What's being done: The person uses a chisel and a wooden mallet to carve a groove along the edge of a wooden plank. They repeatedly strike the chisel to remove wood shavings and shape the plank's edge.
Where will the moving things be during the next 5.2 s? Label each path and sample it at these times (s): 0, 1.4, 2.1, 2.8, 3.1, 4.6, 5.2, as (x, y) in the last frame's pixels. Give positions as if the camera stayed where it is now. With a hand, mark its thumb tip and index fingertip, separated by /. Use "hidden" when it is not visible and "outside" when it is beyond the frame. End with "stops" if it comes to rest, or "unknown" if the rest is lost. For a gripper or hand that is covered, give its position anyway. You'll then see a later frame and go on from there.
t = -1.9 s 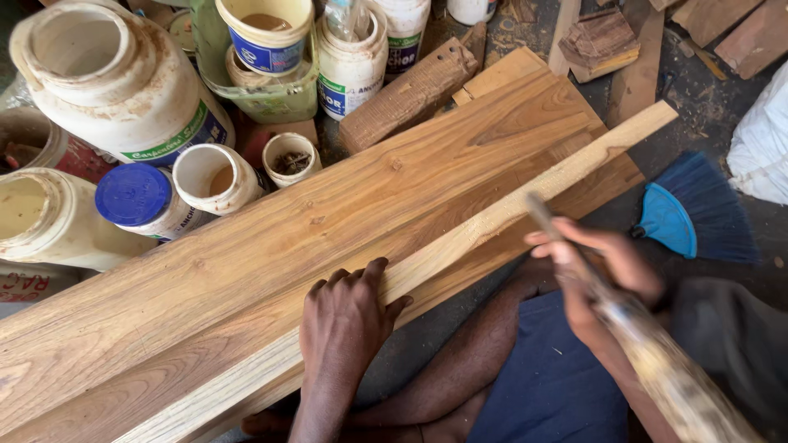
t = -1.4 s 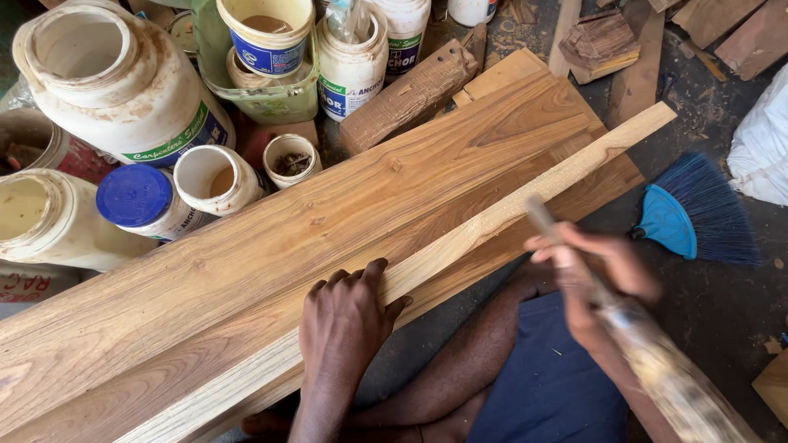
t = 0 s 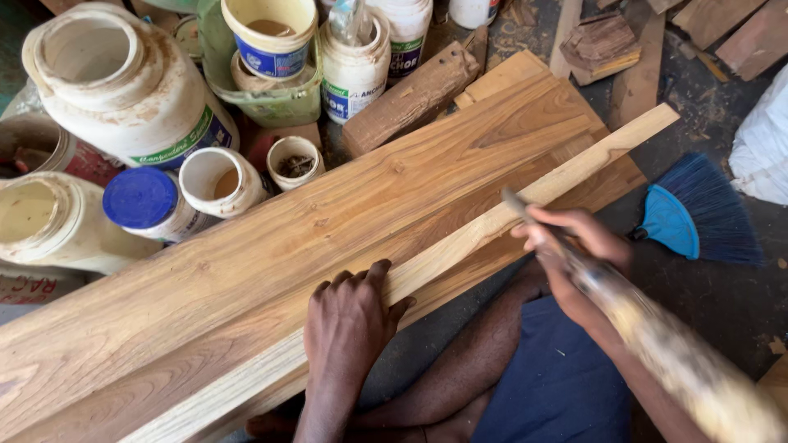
wooden-handled chisel: (628, 310) (604, 305) (656, 322) (633, 323) (635, 326) (634, 306) (647, 312)
right hand: (536, 238)/(534, 213) (515, 244)/(510, 213) (575, 235)/(578, 209) (542, 244)/(542, 220) (533, 257)/(531, 232) (536, 242)/(530, 216) (562, 233)/(570, 201)

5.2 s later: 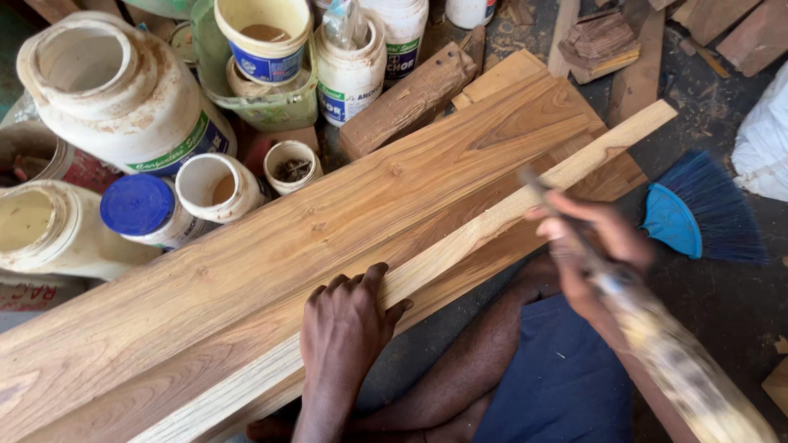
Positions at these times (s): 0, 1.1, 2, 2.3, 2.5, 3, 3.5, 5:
wooden-handled chisel: (640, 313) (635, 302) (653, 342) (633, 326) (630, 320) (632, 317) (667, 349) (630, 343)
long narrow pale wooden strip: (419, 271) (417, 268) (416, 267) (414, 267) (414, 268) (416, 266) (416, 269) (468, 252)
left hand: (402, 306)/(376, 268) (403, 305)/(375, 266) (403, 303)/(374, 266) (402, 303)/(373, 265) (402, 304)/(374, 265) (404, 302)/(375, 263) (402, 307)/(373, 268) (469, 282)/(442, 246)
right hand: (554, 233)/(561, 200) (536, 233)/(532, 204) (555, 241)/(557, 214) (549, 237)/(549, 213) (528, 246)/(526, 223) (536, 245)/(534, 218) (591, 242)/(598, 212) (593, 257)/(605, 240)

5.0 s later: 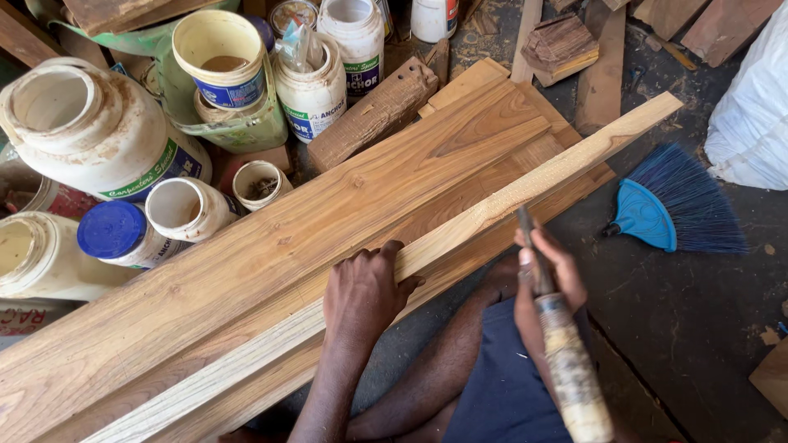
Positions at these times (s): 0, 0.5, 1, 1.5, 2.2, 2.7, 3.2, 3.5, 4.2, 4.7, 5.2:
wooden-handled chisel: (559, 332) (567, 341) (529, 391) (531, 327) (538, 302) (536, 314) (504, 315) (531, 319) (518, 314) (556, 349) (517, 329)
long narrow pale wooden strip: (416, 256) (418, 255) (402, 272) (372, 283) (365, 278) (368, 276) (370, 277) (369, 273) (370, 280) (373, 274) (367, 276)
left hand: (417, 284)/(392, 252) (420, 283)/(392, 247) (366, 332)/(328, 269) (349, 326)/(320, 284) (343, 324)/(320, 276) stops
right hand: (523, 252)/(531, 235) (533, 262)/(541, 240) (465, 336)/(461, 316) (432, 265)/(445, 267) (463, 246)/(459, 248) (463, 243)/(457, 242) (424, 253)/(429, 242) (450, 248)/(440, 241) (449, 251)/(448, 245) (477, 252)/(466, 247) (446, 257)/(439, 257)

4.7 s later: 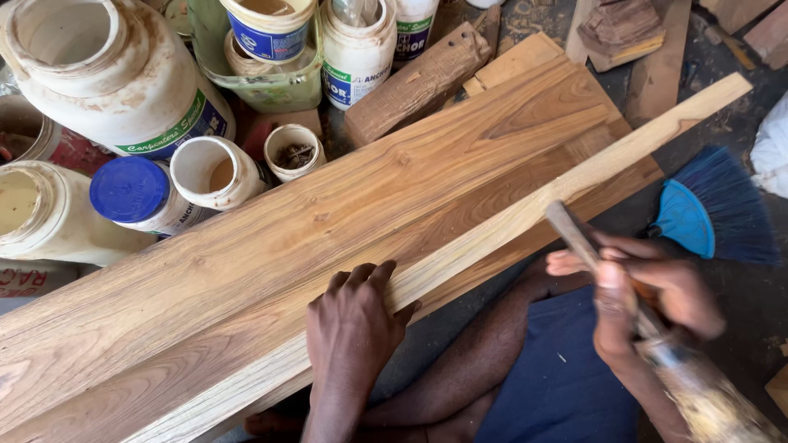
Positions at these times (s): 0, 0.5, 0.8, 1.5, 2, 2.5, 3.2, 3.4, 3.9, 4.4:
wooden-handled chisel: (680, 367) (642, 344) (683, 359) (661, 334) (649, 345) (637, 323) (646, 340) (645, 327) (679, 357) (660, 342)
right hand: (577, 251)/(562, 245) (550, 256)/(538, 255) (573, 254)/(565, 246) (564, 241)/(566, 230) (565, 237)/(546, 237) (525, 240)/(522, 227) (563, 245)/(557, 235) (535, 240)/(534, 235) (586, 250)/(575, 240) (573, 239)/(551, 239)

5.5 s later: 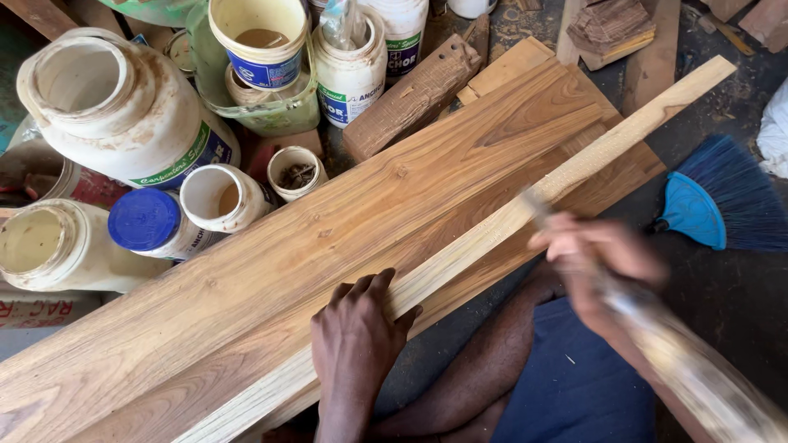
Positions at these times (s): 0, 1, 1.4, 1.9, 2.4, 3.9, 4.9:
wooden-handled chisel: (655, 333) (644, 300) (650, 302) (674, 337) (644, 332) (666, 331) (649, 303)
right hand: (558, 243)/(556, 223) (543, 238)/(538, 216) (565, 237)/(557, 210) (579, 254)/(580, 224) (552, 264)/(551, 232) (575, 237)/(575, 210) (540, 230)/(536, 205)

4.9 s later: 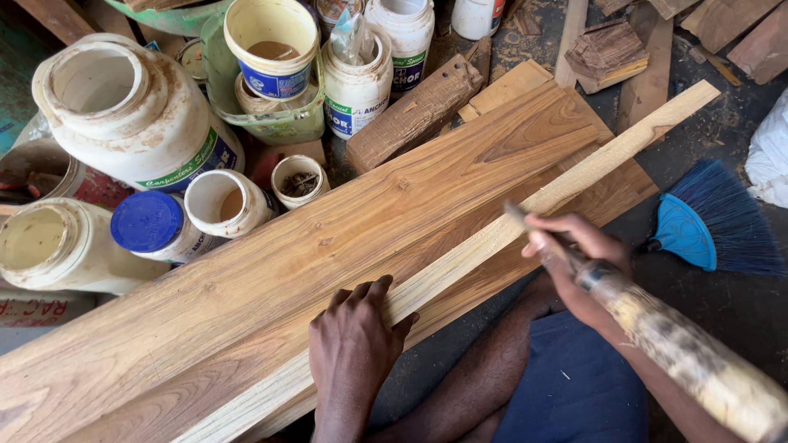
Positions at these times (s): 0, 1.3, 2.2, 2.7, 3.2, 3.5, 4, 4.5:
wooden-handled chisel: (640, 316) (666, 347) (621, 343) (638, 339) (641, 332) (635, 309) (641, 307) (674, 330)
right hand: (537, 244)/(533, 219) (577, 255)/(580, 223) (524, 271)/(517, 245) (540, 263)/(537, 240) (549, 244)/(546, 220) (538, 242)/(532, 223) (550, 235)/(547, 210) (581, 237)/(582, 213)

